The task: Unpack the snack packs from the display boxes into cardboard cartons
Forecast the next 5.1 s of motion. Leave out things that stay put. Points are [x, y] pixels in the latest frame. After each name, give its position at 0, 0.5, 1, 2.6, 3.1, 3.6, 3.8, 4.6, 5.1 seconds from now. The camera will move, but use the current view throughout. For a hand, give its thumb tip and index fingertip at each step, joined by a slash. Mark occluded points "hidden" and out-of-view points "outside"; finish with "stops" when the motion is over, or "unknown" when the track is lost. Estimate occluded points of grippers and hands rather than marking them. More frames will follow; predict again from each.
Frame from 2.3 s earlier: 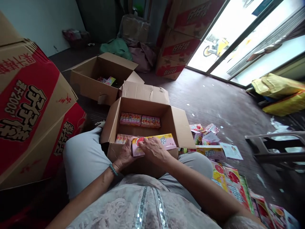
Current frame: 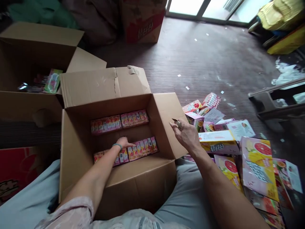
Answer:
pink and yellow grapefruit display box: [142, 148] [141, 147] [139, 146] [116, 189] outside [301, 185] [287, 188] stops
small utility knife: [177, 122] [173, 122] [178, 128] hidden hidden hidden [269, 144] [162, 136] [158, 137]
right hand: [171, 124]/[172, 124] [170, 122]/[170, 123] [179, 131]/[172, 126] [137, 197]/[138, 182] outside unknown

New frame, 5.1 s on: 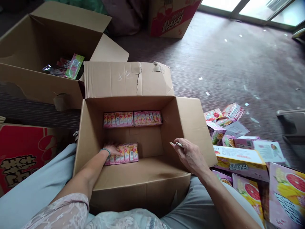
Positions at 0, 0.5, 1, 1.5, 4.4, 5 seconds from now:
pink and yellow grapefruit display box: [122, 154] [123, 154] [129, 154] [134, 177] [231, 147] [231, 147]
pink and yellow grapefruit display box: [118, 120] [118, 120] [118, 120] [118, 120] [119, 120] [121, 136]
small utility knife: [179, 145] [179, 143] [200, 140] hidden [176, 141] [172, 141]
left hand: [122, 156]/[119, 143] [120, 155]/[118, 144] [110, 175]/[110, 156] outside/[95, 210] [120, 126]/[123, 114] [114, 146]/[117, 133]
right hand: [173, 144]/[175, 146] [174, 142]/[174, 140] [200, 145]/[194, 140] outside/[128, 218] [173, 140]/[172, 137] [169, 141]/[169, 138]

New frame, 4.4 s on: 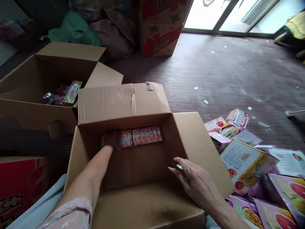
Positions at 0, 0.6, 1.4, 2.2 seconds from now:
pink and yellow grapefruit display box: [117, 139] [120, 158] outside outside
left hand: [118, 147]/[121, 133] [112, 171]/[116, 155] outside outside
right hand: [175, 167]/[174, 162] [171, 168]/[171, 163] outside outside

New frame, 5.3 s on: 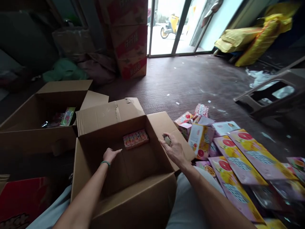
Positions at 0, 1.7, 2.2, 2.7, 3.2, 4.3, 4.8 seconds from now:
pink and yellow grapefruit display box: [136, 139] [134, 141] [125, 202] [127, 209] [129, 205] [122, 228] [135, 199]
small utility knife: [167, 140] [156, 136] hidden hidden hidden outside outside
left hand: [121, 150]/[114, 150] [129, 137]/[123, 136] outside/[100, 205] outside/[98, 219] outside/[100, 216] outside unknown
right hand: [162, 138]/[163, 134] [156, 136]/[155, 138] [146, 183]/[147, 182] outside [171, 174]/[174, 181] outside/[92, 224] [121, 220]/[106, 198]

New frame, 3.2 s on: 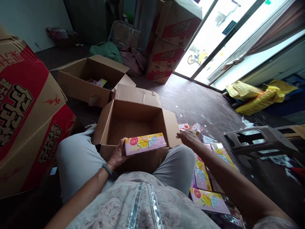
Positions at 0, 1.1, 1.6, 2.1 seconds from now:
pink and yellow grapefruit display box: [145, 144] [129, 160] [145, 145] [150, 151]
small utility knife: hidden [112, 132] [47, 200] outside
left hand: [135, 153]/[129, 140] [107, 140]/[111, 141] unknown
right hand: [177, 135]/[177, 139] [126, 148]/[128, 139] [139, 148]/[138, 131] [141, 149]/[140, 134]

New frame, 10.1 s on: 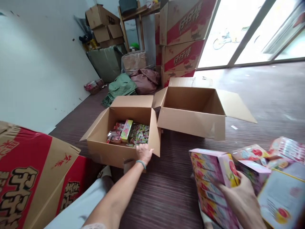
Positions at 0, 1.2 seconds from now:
pink and yellow grapefruit display box: [217, 188] [242, 200]
open cardboard carton of loose snack packs: [126, 132] [153, 185]
left hand: [153, 149]/[147, 149] outside
right hand: [216, 176]/[232, 169] [237, 193]/[250, 181]

